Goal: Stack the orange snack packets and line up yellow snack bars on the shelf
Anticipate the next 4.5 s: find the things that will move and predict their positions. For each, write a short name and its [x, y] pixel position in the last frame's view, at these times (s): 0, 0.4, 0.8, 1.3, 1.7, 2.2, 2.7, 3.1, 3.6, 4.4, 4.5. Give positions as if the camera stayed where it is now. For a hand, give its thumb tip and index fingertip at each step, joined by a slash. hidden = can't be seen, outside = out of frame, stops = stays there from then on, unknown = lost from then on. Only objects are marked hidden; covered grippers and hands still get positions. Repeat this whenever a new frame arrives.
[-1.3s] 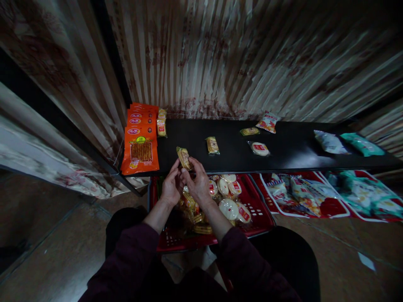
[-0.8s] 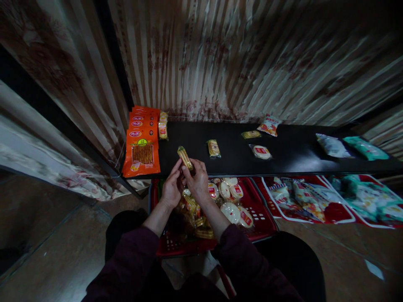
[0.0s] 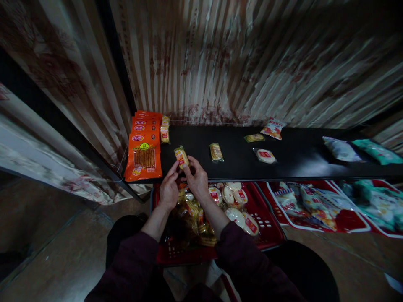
yellow snack bar with red label: [181, 158] [179, 157] [177, 155] [175, 151] [173, 145] [170, 142] [166, 140] stops
left hand: [178, 174]/[179, 162] [175, 172]/[177, 161] [176, 169]/[175, 158] [174, 165]/[174, 155] [178, 160]/[175, 150] [175, 153]/[172, 145] [173, 149]/[173, 143] [174, 150]/[170, 145] [175, 150]/[172, 144] stops
right hand: [185, 165]/[187, 157] [184, 162]/[183, 158] [182, 160]/[181, 157] [179, 156]/[178, 153] [177, 152]/[178, 148] [172, 149]/[173, 145] stops

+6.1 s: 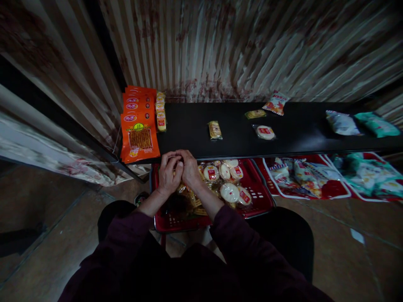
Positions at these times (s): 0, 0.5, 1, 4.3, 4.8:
left hand: [180, 163]/[182, 158] [186, 174]/[190, 173] [182, 185]/[187, 186] [192, 185]/[195, 180] [191, 179]/[193, 174]
right hand: [179, 161]/[174, 155] [187, 173]/[181, 170] [187, 187]/[184, 185] unknown

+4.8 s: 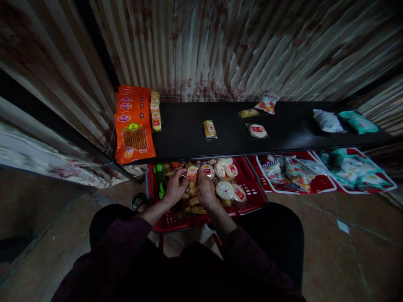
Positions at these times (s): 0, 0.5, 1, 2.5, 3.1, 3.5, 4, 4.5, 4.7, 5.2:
yellow snack bar with red label: [191, 175] [191, 173] [187, 167] [181, 153] [178, 150] [177, 147] [176, 143] [175, 140] [173, 140] [169, 138]
left hand: [187, 178]/[189, 173] [186, 177]/[186, 172] [182, 171]/[183, 168] [183, 161]/[181, 154] [174, 155]/[179, 151] [174, 155]/[178, 150] [174, 152]/[176, 148] [175, 151]/[177, 148] [175, 149]/[175, 145] [172, 147]/[170, 145]

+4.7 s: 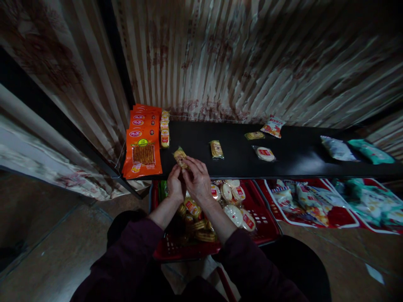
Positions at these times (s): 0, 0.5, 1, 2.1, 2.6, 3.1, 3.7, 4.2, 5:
yellow snack bar with red label: [181, 159] [177, 157] [178, 155] [179, 155] [177, 156] [174, 150] [172, 147] [169, 147] [168, 147]
left hand: [182, 168]/[182, 164] [180, 166]/[177, 163] [178, 166]/[178, 163] [177, 166]/[176, 159] [175, 167]/[176, 157] [173, 166]/[174, 154] [172, 164]/[170, 151] [173, 158]/[167, 150] [172, 157]/[169, 150]
right hand: [186, 170]/[182, 160] [186, 168]/[183, 159] [188, 167]/[183, 162] [181, 164]/[180, 159] [180, 161]/[178, 158] [177, 156]/[176, 151] [175, 153]/[174, 149] [172, 154]/[169, 150] [172, 154]/[170, 149]

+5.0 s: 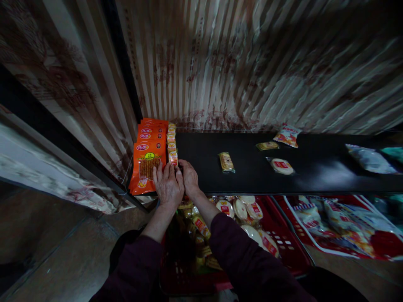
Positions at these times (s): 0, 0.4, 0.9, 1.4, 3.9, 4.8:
right hand: [178, 168]/[176, 163] [177, 168]/[176, 159] [177, 168]/[176, 160] [181, 170]/[178, 161] [201, 225]/[194, 216] [206, 207]/[201, 207]

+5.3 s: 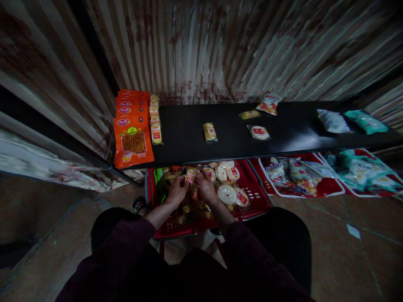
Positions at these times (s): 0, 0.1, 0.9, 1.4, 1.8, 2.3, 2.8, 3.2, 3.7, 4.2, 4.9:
yellow snack bar with red label: [190, 176] [190, 175] [191, 169] [189, 166] [187, 165] [187, 165] [185, 167] stops
left hand: [186, 182]/[186, 179] [187, 182]/[186, 177] [188, 177]/[187, 166] [186, 175]/[185, 165] [184, 173]/[184, 164] [186, 175]/[185, 165] [182, 173]/[187, 170] [181, 171]/[182, 166] [182, 171]/[184, 165] [181, 169]/[185, 168] [181, 168]/[185, 168]

